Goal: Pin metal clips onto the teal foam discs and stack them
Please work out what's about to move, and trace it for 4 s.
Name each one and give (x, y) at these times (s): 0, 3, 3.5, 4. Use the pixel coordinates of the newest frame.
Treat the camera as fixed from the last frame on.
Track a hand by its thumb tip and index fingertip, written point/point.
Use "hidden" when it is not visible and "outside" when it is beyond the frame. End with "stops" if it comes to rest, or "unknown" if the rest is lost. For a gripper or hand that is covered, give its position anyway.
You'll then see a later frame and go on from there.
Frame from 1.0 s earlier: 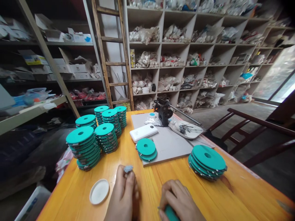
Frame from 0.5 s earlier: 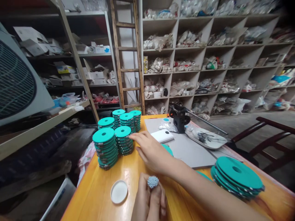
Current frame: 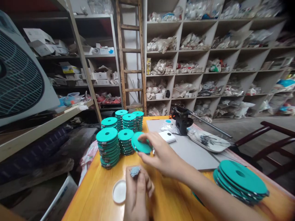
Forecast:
bunch of small gray clips: (135, 171) hidden (140, 164) (154, 175)
teal foam disc: (141, 143) outside outside (207, 189)
right hand: (141, 153)/(139, 144) (180, 203)/(174, 206) (193, 212)/outside (215, 208)/(209, 197)

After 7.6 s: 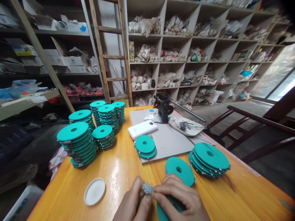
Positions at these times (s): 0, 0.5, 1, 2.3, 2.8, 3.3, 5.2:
bunch of small gray clips: hidden (119, 167) (128, 170) (134, 175) hidden hidden (138, 171)
teal foam disc: (170, 207) (170, 210) (184, 183) (204, 149) (219, 147) (228, 141) (228, 141)
right hand: (158, 190)/(152, 196) (167, 199)/(168, 208) (188, 202)/(177, 191) (218, 175)/(191, 145) (225, 167)/(204, 141) (229, 151)/(209, 144) (182, 169)/(163, 165)

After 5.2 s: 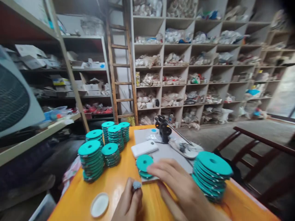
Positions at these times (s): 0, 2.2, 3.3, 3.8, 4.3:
bunch of small gray clips: (136, 185) (135, 191) hidden hidden (141, 193)
teal foam disc: (110, 149) (162, 215) (167, 216) (168, 216) (168, 217)
left hand: (140, 187)/(140, 193) (146, 197)/(147, 204) unknown
right hand: (166, 181)/(150, 176) outside/(154, 216) (151, 204)/(151, 214) (154, 205)/(151, 214) (155, 205)/(151, 211)

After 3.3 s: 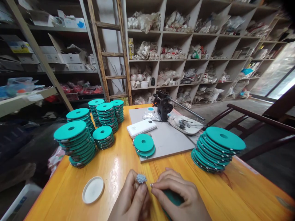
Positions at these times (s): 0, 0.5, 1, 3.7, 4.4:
bunch of small gray clips: hidden hidden (141, 177) hidden (128, 179)
teal foam disc: (172, 198) (173, 197) (174, 198) (227, 135) (227, 135)
teal foam disc: (102, 132) (102, 132) (102, 132) (100, 132) (159, 183)
right hand: (154, 187)/(154, 197) (156, 187)/(154, 197) (158, 186)/(153, 194) (101, 142)/(99, 135) (162, 199)/(153, 174)

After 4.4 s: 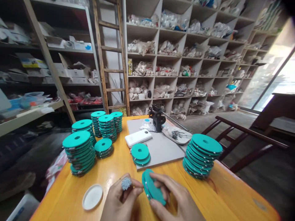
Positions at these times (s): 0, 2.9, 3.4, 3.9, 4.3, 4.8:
bunch of small gray clips: (126, 183) (129, 174) (121, 172) (112, 169) (105, 167) (135, 194)
teal foam disc: (153, 187) hidden (207, 139) stops
teal foam disc: (103, 144) (103, 144) (103, 144) (100, 146) (129, 160) (152, 191)
left hand: (139, 184)/(140, 189) (135, 173)/(131, 184) unknown

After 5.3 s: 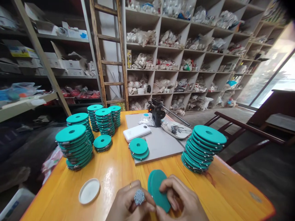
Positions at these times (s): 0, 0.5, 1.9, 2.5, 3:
bunch of small gray clips: (139, 196) (129, 177) (141, 183) (142, 185) (135, 177)
teal foam disc: (159, 190) (164, 191) (161, 196) stops
left hand: (151, 201)/(152, 213) (141, 184)/(141, 192) (145, 186)/(142, 196) (144, 189)/(142, 198) (142, 180)/(139, 191)
right hand: (164, 203)/(163, 197) (169, 209)/(167, 202) (146, 185)/(145, 191) (146, 185)/(143, 188) (146, 187)/(144, 193)

